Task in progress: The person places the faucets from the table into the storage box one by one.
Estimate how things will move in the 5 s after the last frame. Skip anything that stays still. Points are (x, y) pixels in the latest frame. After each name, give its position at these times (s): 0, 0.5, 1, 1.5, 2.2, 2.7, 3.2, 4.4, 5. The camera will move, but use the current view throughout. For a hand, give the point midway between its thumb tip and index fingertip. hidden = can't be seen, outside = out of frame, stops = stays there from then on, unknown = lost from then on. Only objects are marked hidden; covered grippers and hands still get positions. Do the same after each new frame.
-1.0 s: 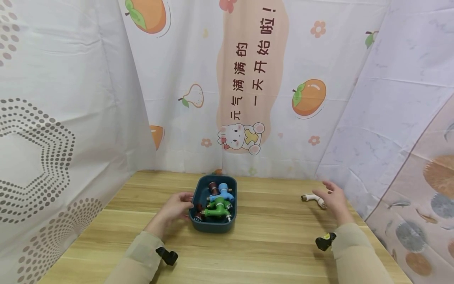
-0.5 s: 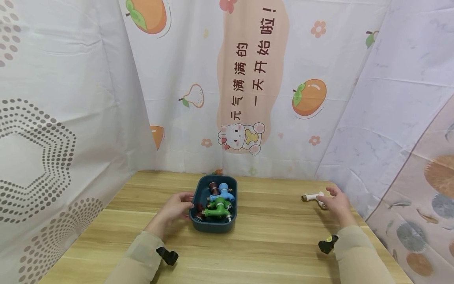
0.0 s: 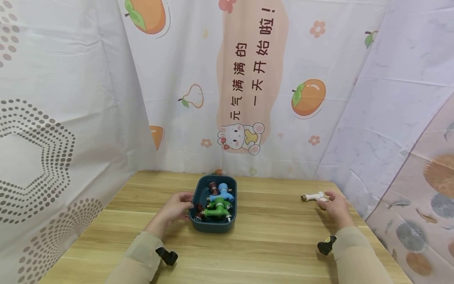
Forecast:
white plastic faucet: (315, 198) (315, 197) (315, 197) (315, 197) (315, 197) (315, 192) (312, 187) (287, 180) (268, 173)
right hand: (324, 199) (323, 201) (324, 203) (324, 203) (324, 203) (323, 198) (320, 193) (294, 185) (275, 177)

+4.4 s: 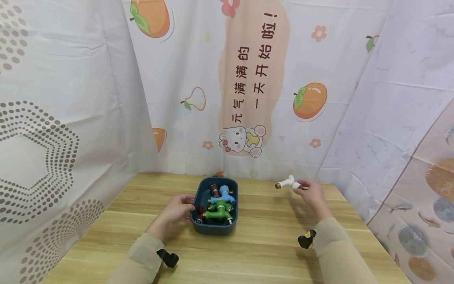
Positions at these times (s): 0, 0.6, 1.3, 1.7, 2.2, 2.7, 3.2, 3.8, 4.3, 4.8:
white plastic faucet: (289, 183) (270, 175) (252, 174) (247, 174) (238, 175) (230, 178) (223, 184) (216, 188) (214, 192) (209, 196)
right hand: (296, 187) (276, 180) (259, 177) (252, 177) (244, 178) (236, 181) (229, 186) (223, 190) stops

